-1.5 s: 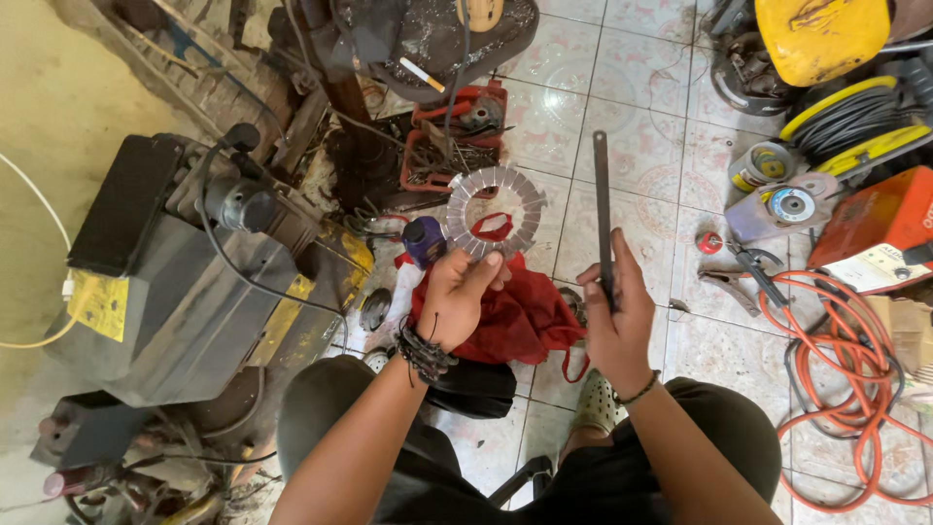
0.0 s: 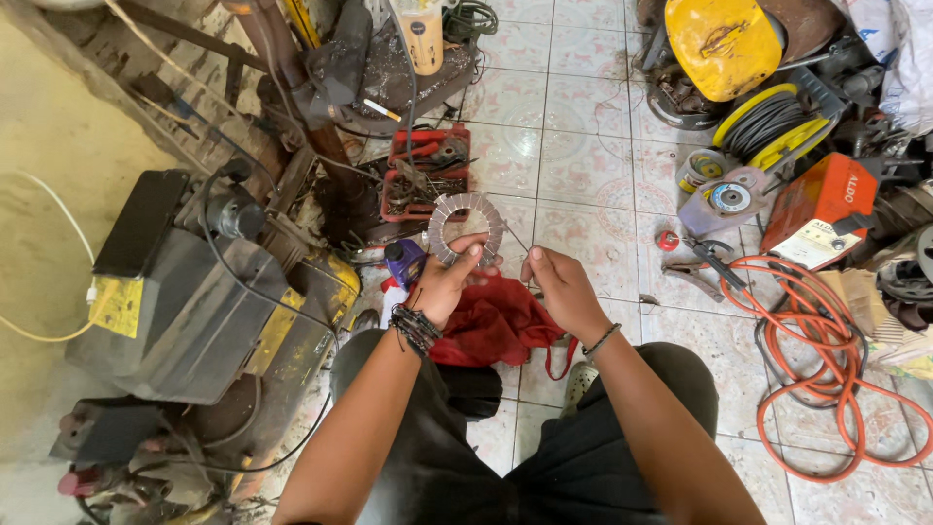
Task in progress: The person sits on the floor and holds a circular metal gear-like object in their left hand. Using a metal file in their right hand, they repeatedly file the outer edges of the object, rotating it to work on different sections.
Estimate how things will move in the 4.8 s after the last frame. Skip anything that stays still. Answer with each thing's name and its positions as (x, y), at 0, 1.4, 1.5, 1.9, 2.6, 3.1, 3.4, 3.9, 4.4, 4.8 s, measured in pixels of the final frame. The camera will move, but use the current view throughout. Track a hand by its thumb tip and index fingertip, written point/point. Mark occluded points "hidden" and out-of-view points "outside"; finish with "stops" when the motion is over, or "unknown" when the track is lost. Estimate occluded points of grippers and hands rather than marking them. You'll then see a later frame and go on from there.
toothed metal clutch plate ring: (465, 230) (449, 264) (447, 264) (442, 265) (427, 260) (435, 261) (435, 261) (428, 260) (440, 265) (443, 266)
thin flat metal file blade: (535, 262) (506, 282) (504, 281) (499, 284) (500, 284) (499, 268) (499, 273) stops
left hand: (479, 250)/(486, 237) (463, 275)/(468, 268) (462, 275)/(467, 268) (455, 275)/(460, 267) (441, 266)/(445, 258) (453, 274)/(455, 264) (460, 278)/(459, 265) (451, 272)/(451, 261) (462, 280)/(462, 270) (467, 279)/(465, 271)
right hand: (536, 245)/(523, 279) (500, 273)/(509, 314) (497, 271)/(507, 312) (491, 272)/(504, 312) (497, 273)/(502, 313) (508, 275)/(496, 277) (502, 281)/(487, 264) (507, 287)/(484, 263) stops

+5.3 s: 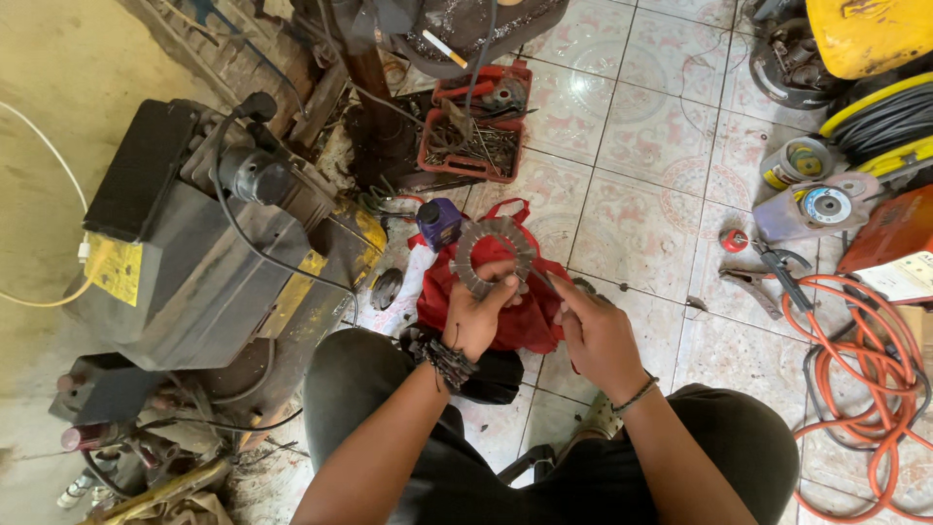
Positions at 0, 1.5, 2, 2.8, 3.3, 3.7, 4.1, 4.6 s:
toothed metal clutch plate ring: (493, 258) (493, 259) (558, 268) (515, 241) (505, 235) (491, 226) (510, 238) (492, 233)
thin flat metal file blade: (563, 295) (583, 286) (596, 294) (554, 306) (551, 307) (547, 307) stops
left hand: (516, 277)/(518, 265) (510, 283)/(512, 266) (543, 301)/(548, 309) (512, 273)/(525, 298) (500, 268)/(515, 289) (489, 260)/(508, 287) (506, 271)/(521, 297) (490, 269)/(507, 288)
right hand: (574, 312)/(549, 277) (595, 298)/(572, 275) (584, 289)/(577, 308) (562, 299)/(549, 338) (556, 304)/(555, 347) (554, 306)/(556, 349) (553, 305)/(550, 344) (551, 307)/(547, 342)

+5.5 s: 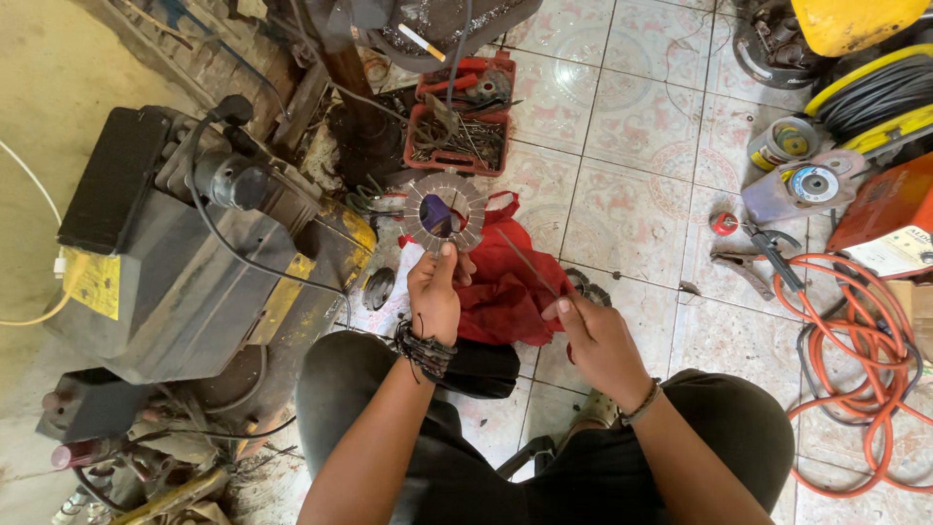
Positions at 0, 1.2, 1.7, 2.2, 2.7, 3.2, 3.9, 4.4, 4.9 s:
toothed metal clutch plate ring: (443, 213) (519, 249) (532, 289) (486, 260) (481, 258) (480, 259) (456, 249) (466, 255) (468, 257)
thin flat metal file blade: (557, 296) (583, 276) (582, 286) (568, 284) (555, 297) (550, 297) (544, 293) stops
left hand: (448, 244)/(468, 266) (523, 284)/(532, 308) (534, 306)/(544, 299) (509, 280)/(513, 267) (505, 279)/(505, 265) (508, 279)/(506, 264) (484, 271)/(485, 258) (492, 279)/(493, 270) (493, 280)/(497, 274)
right hand: (570, 296)/(551, 322) (582, 281)/(557, 284) (567, 291)/(573, 313) (569, 301)/(555, 266) (562, 314)/(537, 267) (559, 315)/(529, 269) (551, 318)/(529, 276) stops

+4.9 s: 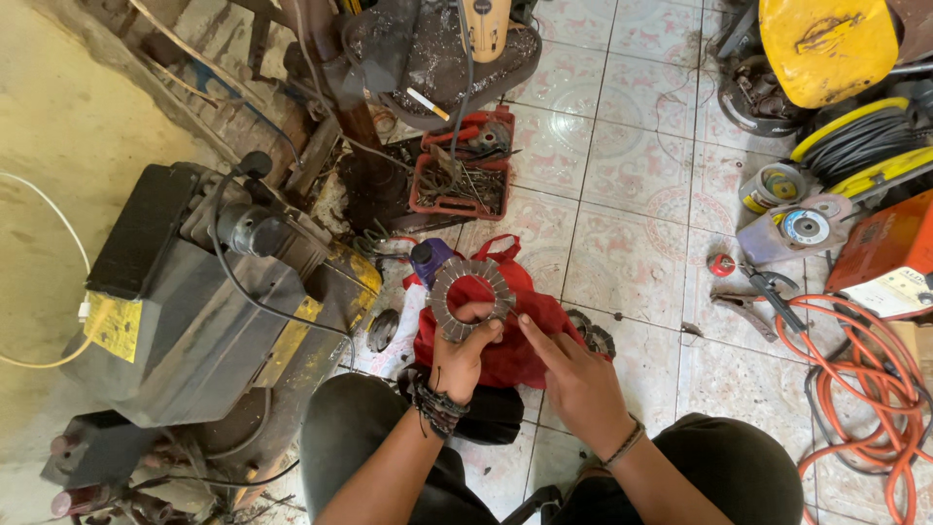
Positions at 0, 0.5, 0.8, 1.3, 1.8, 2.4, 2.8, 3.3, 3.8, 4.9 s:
toothed metal clutch plate ring: (471, 299) (470, 302) (470, 301) (460, 297) (463, 299) (467, 301) (457, 296) (504, 316) (539, 305) (501, 279)
thin flat metal file blade: (544, 337) (542, 338) (542, 337) (541, 338) (540, 338) (541, 336) (542, 337) (578, 335) (602, 327) (552, 333)
left hand: (495, 322)/(499, 316) (496, 324)/(500, 318) (496, 325)/(500, 318) (486, 318)/(486, 308) (489, 321)/(494, 313) (492, 324)/(495, 317) (485, 317)/(484, 309) (522, 346)/(529, 343) (501, 315)/(492, 291) (495, 313)/(507, 328)
right hand: (552, 360)/(527, 318) (550, 359)/(524, 319) (550, 359)/(522, 320) (549, 360)/(522, 320) (549, 359)/(522, 319) (547, 358)/(521, 318) (549, 359)/(525, 318) (551, 336)/(539, 326) (579, 322)/(572, 328) (557, 337)/(528, 352)

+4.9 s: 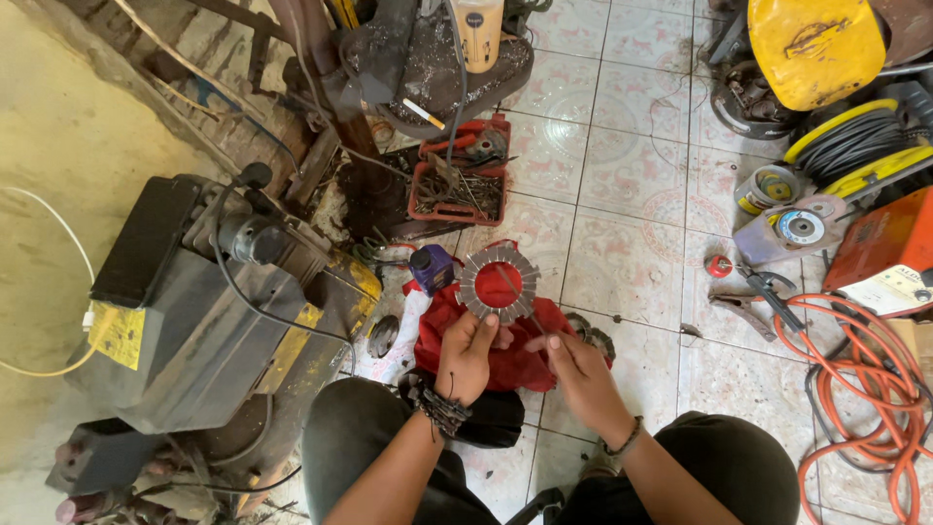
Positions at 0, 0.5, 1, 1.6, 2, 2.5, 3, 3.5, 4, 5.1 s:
toothed metal clutch plate ring: (497, 283) (490, 281) (488, 280) (444, 264) (465, 268) (459, 266) (474, 278) (483, 282) (498, 291) (465, 278)
thin flat metal file blade: (548, 335) (540, 344) (536, 345) (549, 340) (541, 349) (540, 349) (536, 350) stops
left hand: (492, 316)/(504, 331) (485, 309)/(501, 322) (481, 308)/(496, 322) (441, 294)/(462, 303) (459, 302)/(478, 310) (452, 300)/(472, 309) (467, 308)/(485, 318) (475, 311)/(492, 324) (492, 318)/(504, 334) (462, 305)/(470, 329)
right hand: (553, 339)/(525, 354) (544, 336)/(540, 376) (539, 342)/(532, 366) (561, 340)/(553, 377) (546, 343)/(543, 376) (546, 341)/(547, 381) (534, 346)/(536, 371) (531, 345)/(533, 363) (536, 345)/(535, 371) (528, 349)/(533, 375)

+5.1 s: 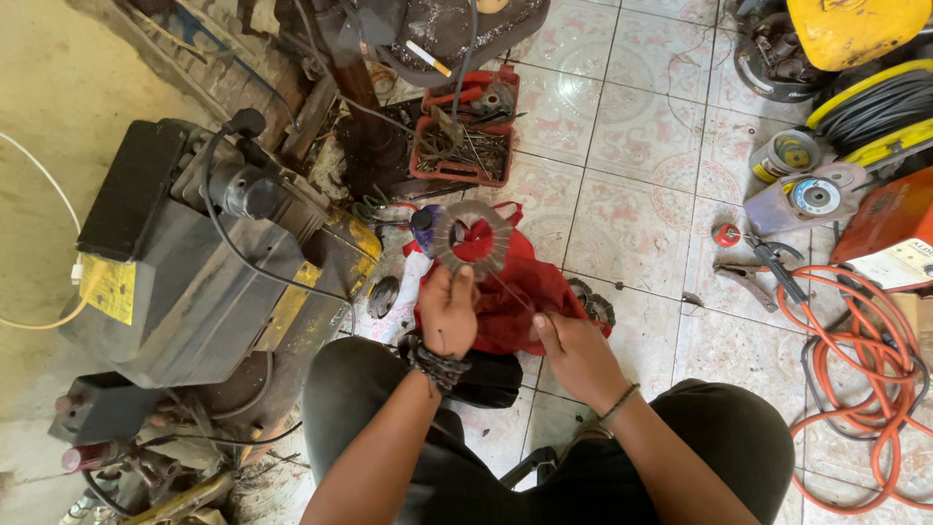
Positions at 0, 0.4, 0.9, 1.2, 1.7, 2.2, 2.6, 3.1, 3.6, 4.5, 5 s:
toothed metal clutch plate ring: (471, 241) (467, 230) (470, 228) (479, 232) (511, 256) (536, 282) (499, 253) (493, 249) (504, 253) (501, 259) (439, 232)
thin flat metal file blade: (535, 314) (556, 310) (549, 299) (554, 303) (569, 296) (591, 294) (564, 308) (557, 313) (558, 314) (545, 311) (573, 316)
left hand: (467, 268)/(474, 293) (462, 263)/(481, 273) (492, 264)/(506, 273) (505, 269)/(514, 279) (501, 285)/(509, 294) (537, 303)/(539, 320) (499, 282)/(507, 300) (493, 278)/(502, 292) (501, 282)/(507, 303) (502, 281)/(493, 323) (445, 256)/(449, 294)
right hand: (534, 315)/(537, 341) (561, 304)/(558, 342) (560, 300)/(531, 313) (564, 302)/(537, 318) (566, 295)/(544, 311) (569, 302)/(571, 312) (575, 312)/(548, 321) (568, 317)/(551, 331) (561, 310)/(562, 346) (546, 316)/(549, 333) (579, 316)/(587, 346)

